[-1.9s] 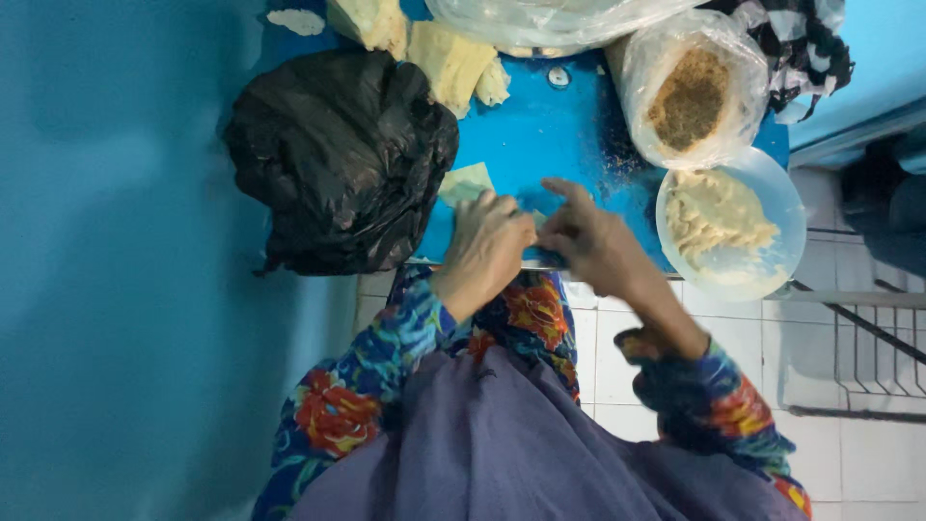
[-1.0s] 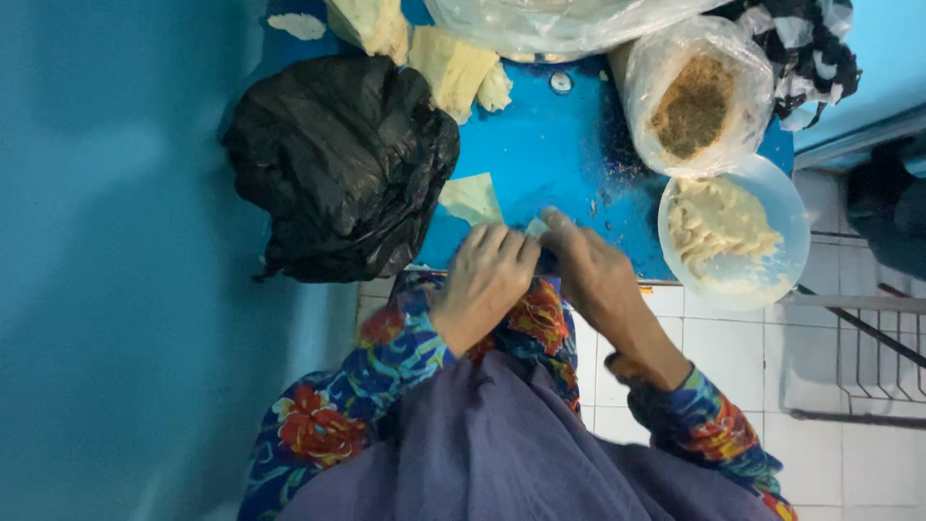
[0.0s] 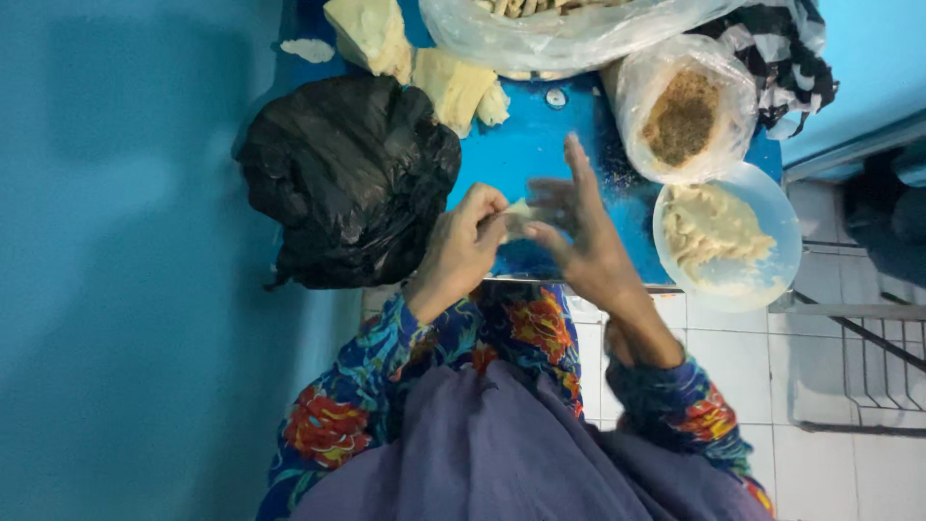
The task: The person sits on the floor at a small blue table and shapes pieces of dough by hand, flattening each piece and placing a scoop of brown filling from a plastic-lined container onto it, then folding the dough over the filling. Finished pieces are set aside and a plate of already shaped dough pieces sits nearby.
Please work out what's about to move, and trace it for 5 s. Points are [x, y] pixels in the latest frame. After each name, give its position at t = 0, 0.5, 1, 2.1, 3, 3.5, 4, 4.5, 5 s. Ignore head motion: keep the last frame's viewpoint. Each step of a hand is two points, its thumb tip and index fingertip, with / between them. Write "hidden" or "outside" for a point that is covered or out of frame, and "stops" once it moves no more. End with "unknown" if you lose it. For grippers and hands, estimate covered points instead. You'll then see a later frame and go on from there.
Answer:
thin triangular dough wrapper: [517, 219] [543, 254] [540, 256] [542, 259] [524, 252] [535, 253] [531, 252] [531, 240] [532, 236]
left hand: [509, 218]/[499, 206] [522, 281]/[525, 264] [522, 282]/[527, 267] [520, 283]/[523, 270] [504, 262]/[495, 259] [516, 270]/[516, 256] [523, 288]/[528, 264] [520, 267]/[527, 254] [524, 266]/[528, 256]
right hand: [532, 223]/[581, 133] [591, 253]/[554, 216] [570, 260]/[537, 218] [647, 108]/[660, 80] [544, 277]/[532, 256] [567, 260]/[567, 230] [568, 262]/[564, 223] [545, 264]/[542, 219] [545, 267]/[541, 223]

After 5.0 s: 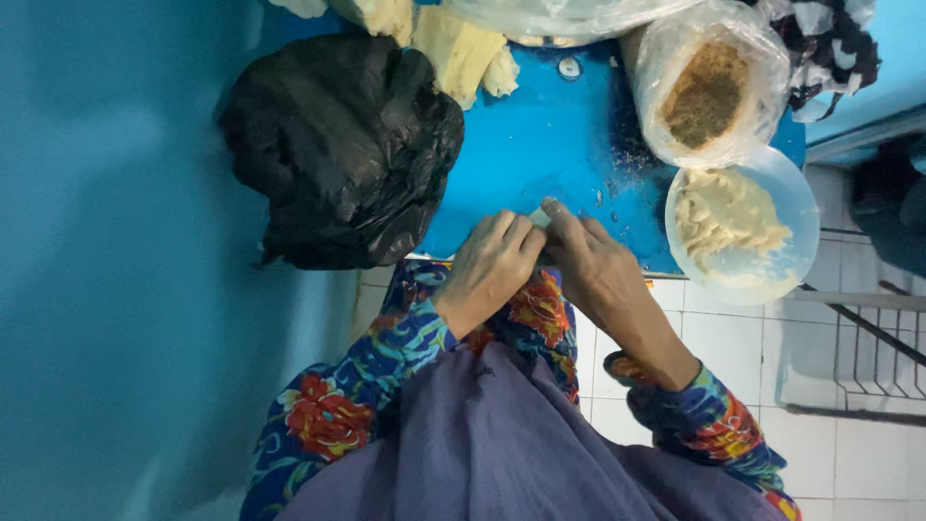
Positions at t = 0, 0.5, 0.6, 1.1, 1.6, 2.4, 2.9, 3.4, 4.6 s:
left hand: [529, 248]/[534, 239] [528, 235]/[534, 221] [522, 246]/[530, 232] [533, 248]/[524, 207] [477, 69]/[459, 22] [494, 35]/outside [459, 13]/outside [464, 10]/outside [470, 37]/outside
right hand: [552, 251]/[550, 204] [569, 237]/[554, 184] [563, 236]/[557, 191] [556, 259]/[554, 196] [644, 55]/outside [638, 252]/[645, 211] [610, 280]/[611, 247] [602, 288]/[597, 257] [592, 288]/[586, 259]

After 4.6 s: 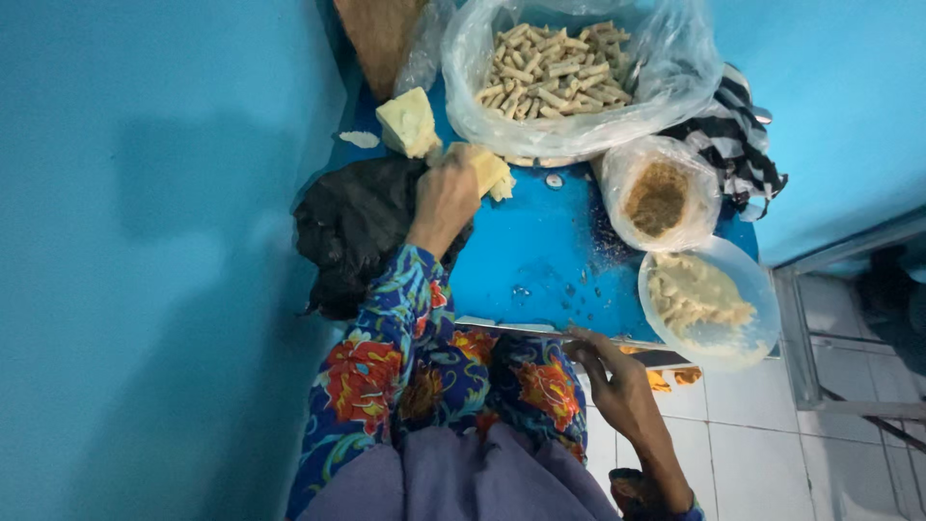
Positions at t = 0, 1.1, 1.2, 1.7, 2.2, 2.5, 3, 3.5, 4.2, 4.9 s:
stack of pale yellow dough wrappers: [475, 165] [495, 317] [523, 285] [558, 288] [529, 274] [527, 293] [523, 284] [471, 267] [455, 271] [455, 271]
thin triangular dough wrapper: hidden hidden hidden hidden hidden hidden [520, 297] [592, 251] [547, 308] [545, 313]
left hand: [475, 164]/[465, 139] [463, 263]/[516, 237] [464, 267]/[514, 243] [487, 265]/[524, 247] [537, 295]/[517, 252] [501, 279]/[510, 295] [493, 275]/[518, 274] [472, 267]/[442, 234] [523, 332]/[523, 320] [517, 334]/[526, 323]
right hand: [579, 355]/[573, 330] [512, 306]/[528, 242] [513, 306]/[539, 251] [563, 283]/[586, 228] [569, 266]/[587, 221] [548, 290]/[577, 226] [542, 300]/[554, 251] [603, 268]/[628, 232] [669, 356]/[678, 309] [646, 353]/[656, 327]

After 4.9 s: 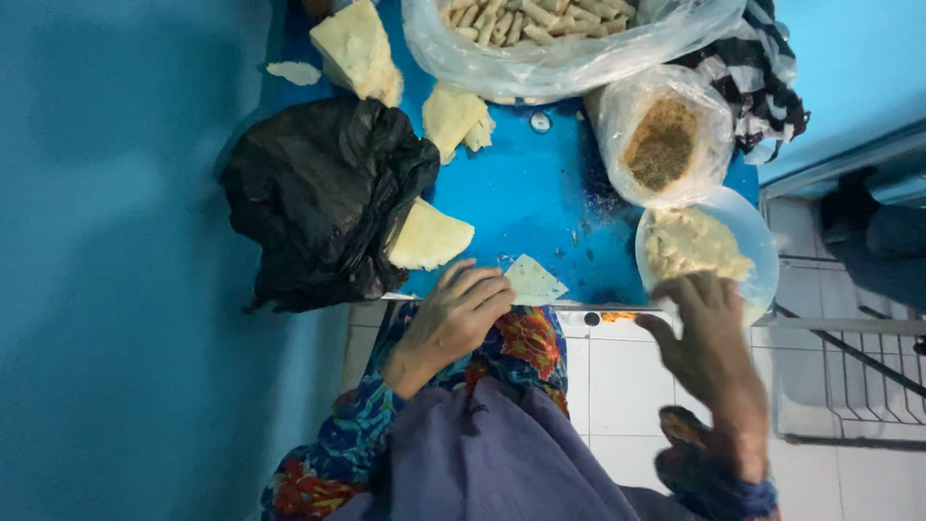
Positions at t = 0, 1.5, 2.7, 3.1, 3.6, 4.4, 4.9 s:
left hand: [502, 307]/[511, 295] [500, 305]/[509, 294] [502, 308]/[508, 297] [503, 307]/[506, 296] [501, 297]/[490, 286] [500, 295]/[496, 288] [496, 302]/[506, 285]
right hand: [640, 321]/[653, 293] [654, 329]/[653, 303] [663, 191]/[647, 168] [628, 139]/[641, 107] [538, 272]/[546, 250] [557, 283]/[552, 259] [552, 286]/[545, 251]

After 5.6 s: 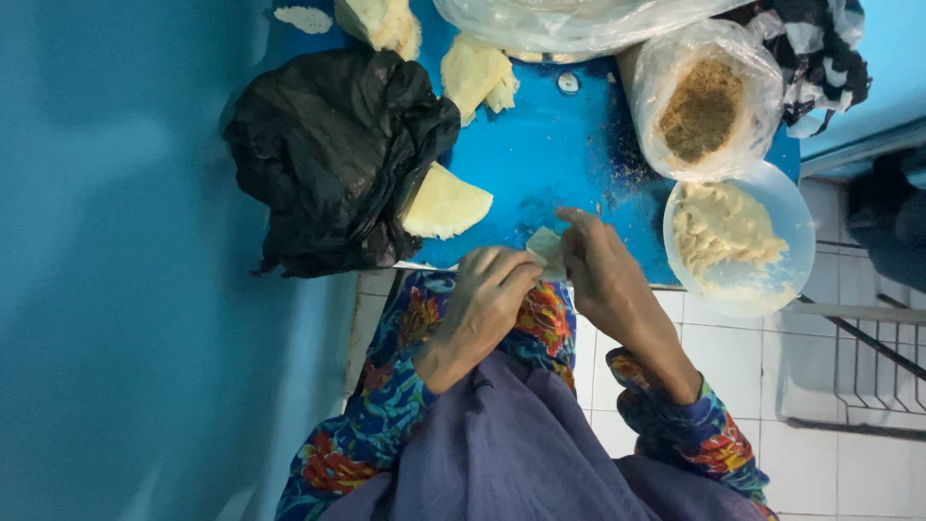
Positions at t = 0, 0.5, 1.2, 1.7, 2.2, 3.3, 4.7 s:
left hand: [528, 283]/[540, 268] [529, 265]/[535, 257] [536, 251]/[535, 249] [527, 265]/[534, 247] [527, 278]/[531, 249] [446, 261]/[446, 250] [525, 281]/[520, 266]
right hand: [571, 262]/[562, 213] [554, 267]/[552, 217] [558, 259]/[552, 209] [562, 264]/[553, 223] [575, 271]/[559, 227] [458, 212]/[440, 158] [686, 304]/[699, 269]

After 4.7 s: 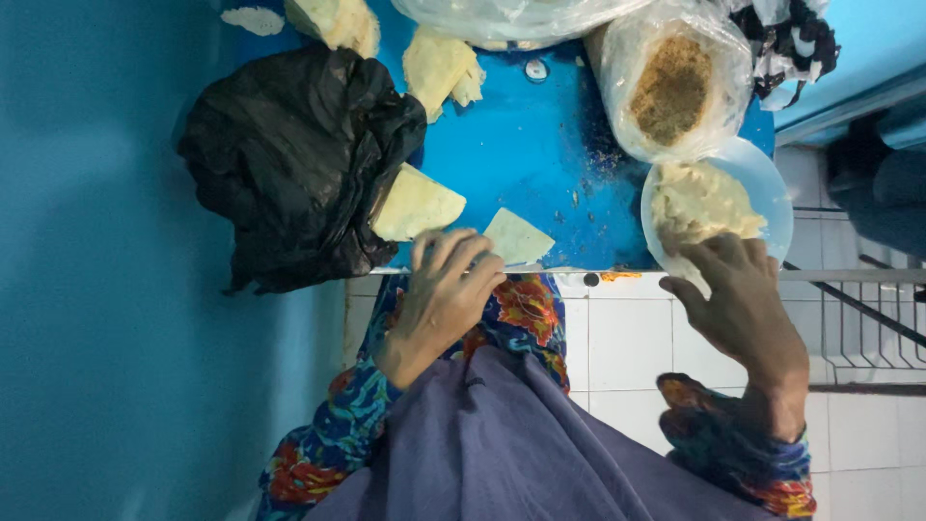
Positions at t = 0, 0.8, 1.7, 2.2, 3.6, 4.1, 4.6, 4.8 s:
left hand: [504, 278]/[498, 263] [494, 277]/[501, 264] [483, 278]/[497, 267] [487, 279]/[498, 268] [482, 263]/[470, 251] [482, 258]/[472, 255] [500, 275]/[498, 252] [498, 279]/[503, 254]
right hand: [668, 287]/[679, 251] [554, 247]/[509, 224] [539, 251]/[510, 222] [517, 252]/[496, 228] [629, 94]/[656, 60] [526, 265]/[510, 246] [551, 241]/[547, 212] [553, 251]/[547, 216]

